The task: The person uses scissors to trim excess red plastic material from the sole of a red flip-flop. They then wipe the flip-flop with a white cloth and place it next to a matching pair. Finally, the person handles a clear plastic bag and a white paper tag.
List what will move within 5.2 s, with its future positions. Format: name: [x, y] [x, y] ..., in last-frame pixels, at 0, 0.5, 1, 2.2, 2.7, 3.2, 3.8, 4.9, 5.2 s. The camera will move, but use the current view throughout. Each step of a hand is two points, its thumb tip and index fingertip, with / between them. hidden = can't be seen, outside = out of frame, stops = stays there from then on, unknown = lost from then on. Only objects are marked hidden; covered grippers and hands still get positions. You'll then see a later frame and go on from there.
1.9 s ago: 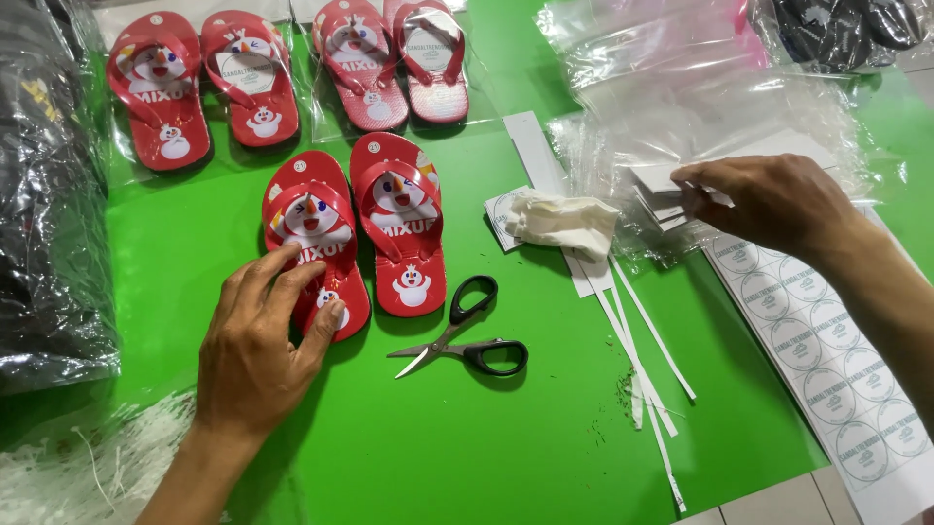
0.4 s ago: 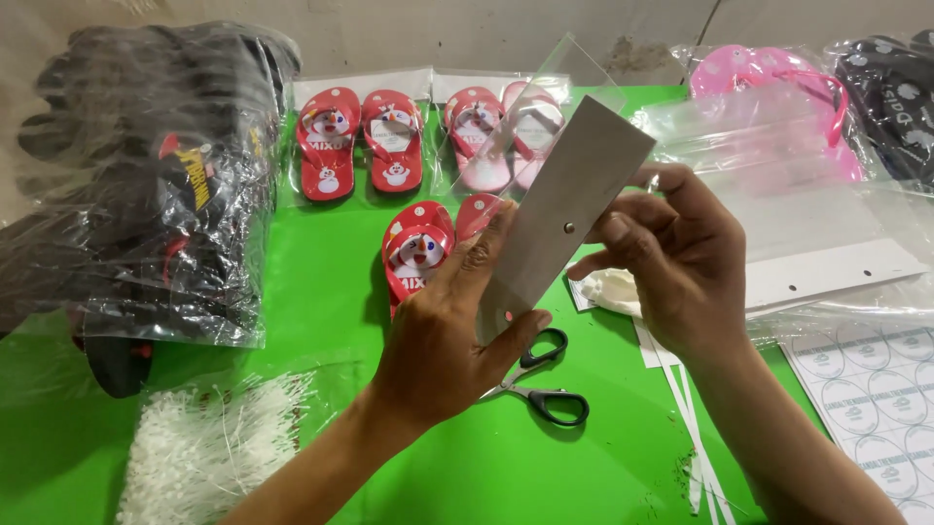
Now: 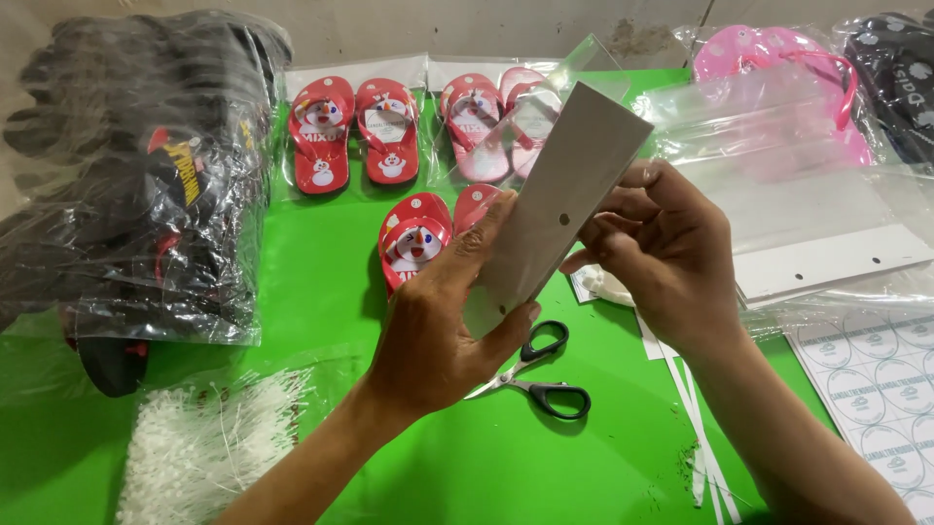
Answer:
clear plastic bag with white header card: [543, 182] [493, 188] [477, 185] [508, 260] [544, 332] [401, 194] [336, 164] [458, 159] [601, 121]
left hand: [533, 306]/[501, 200] [377, 233]/[416, 173] [437, 243]/[447, 189] [579, 379]/[612, 336] [694, 446]/[698, 448] [434, 222]/[461, 198] [294, 182]/[336, 136] [475, 230]/[464, 187] [353, 352]/[350, 315]
right hand: [588, 235]/[593, 200] [584, 214]/[617, 204] [575, 228]/[601, 174] [479, 295]/[472, 227] [410, 301]/[431, 187] [448, 319]/[457, 313] [494, 242]/[447, 231] [568, 171]/[548, 103] [719, 122]/[690, 122]

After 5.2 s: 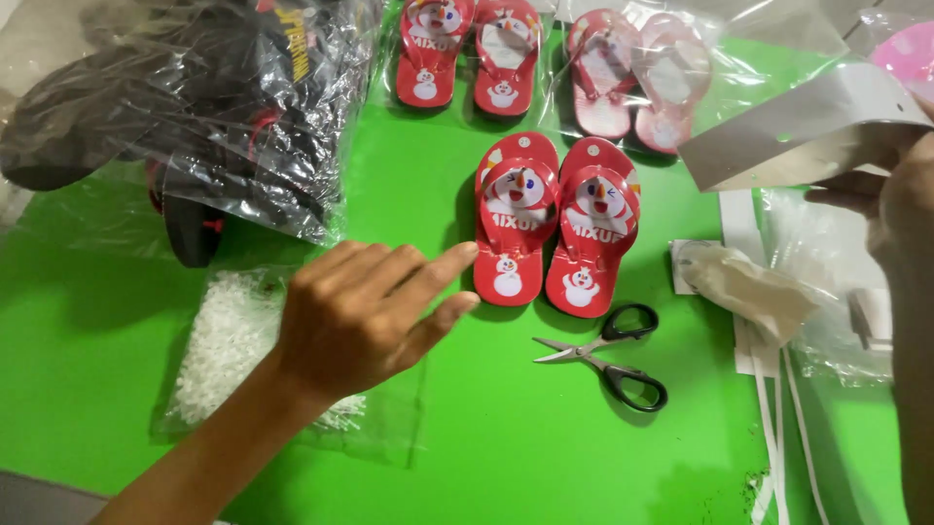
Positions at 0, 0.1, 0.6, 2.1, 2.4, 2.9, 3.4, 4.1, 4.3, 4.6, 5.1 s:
clear plastic bag with white header card: [766, 95] [747, 104] [643, 151] stops
clear packet of white tag fasteners: [277, 357] [277, 357] [277, 357] [277, 357] [277, 357] [277, 357] [277, 357] [277, 357] [277, 357] [321, 348] [334, 337]
left hand: [465, 286]/[468, 246] [374, 302]/[375, 270] [398, 277]/[400, 262] [373, 208]/[417, 228] [371, 208]/[414, 230] [368, 210]/[406, 224] [366, 213]/[407, 223] [375, 221]/[382, 257] [366, 238]/[388, 223] [365, 437]/[354, 285] [359, 414]/[348, 290]

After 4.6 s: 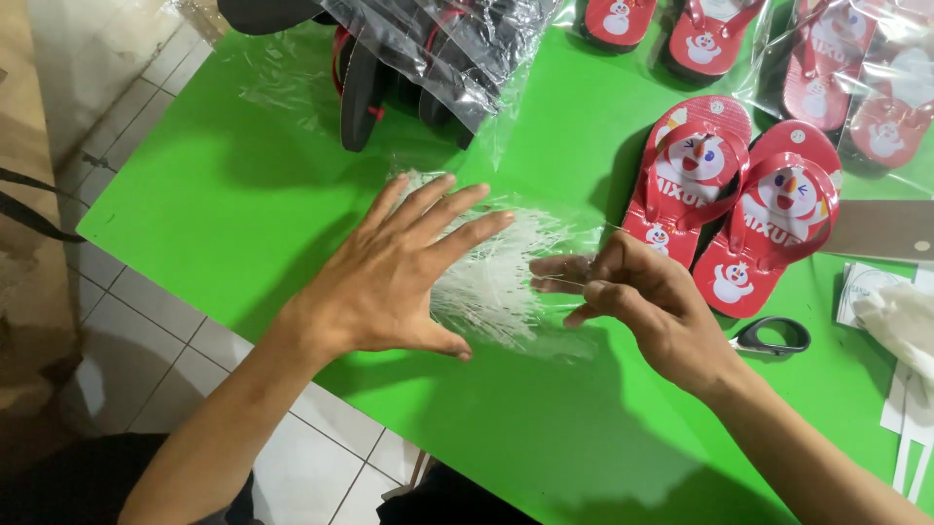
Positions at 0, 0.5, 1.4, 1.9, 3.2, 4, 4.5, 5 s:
clear packet of white tag fasteners: [467, 265] [481, 258] [477, 253] [479, 252] [474, 244] [466, 232] [460, 243] [460, 243]
single thin white tag fastener: hidden hidden hidden hidden [539, 263] [661, 219] [782, 232] [814, 269]
left hand: [465, 363]/[506, 212] [477, 340]/[491, 217] [493, 323]/[494, 205] [491, 310]/[494, 207] [489, 291]/[482, 215] [474, 281]/[488, 214] unknown
right hand: [585, 288]/[599, 300] [590, 271]/[591, 289] [532, 277]/[526, 292] [568, 299]/[499, 256] [554, 267]/[559, 274] [689, 213]/[695, 221] [849, 240]/[847, 239] [898, 297]/[896, 298]

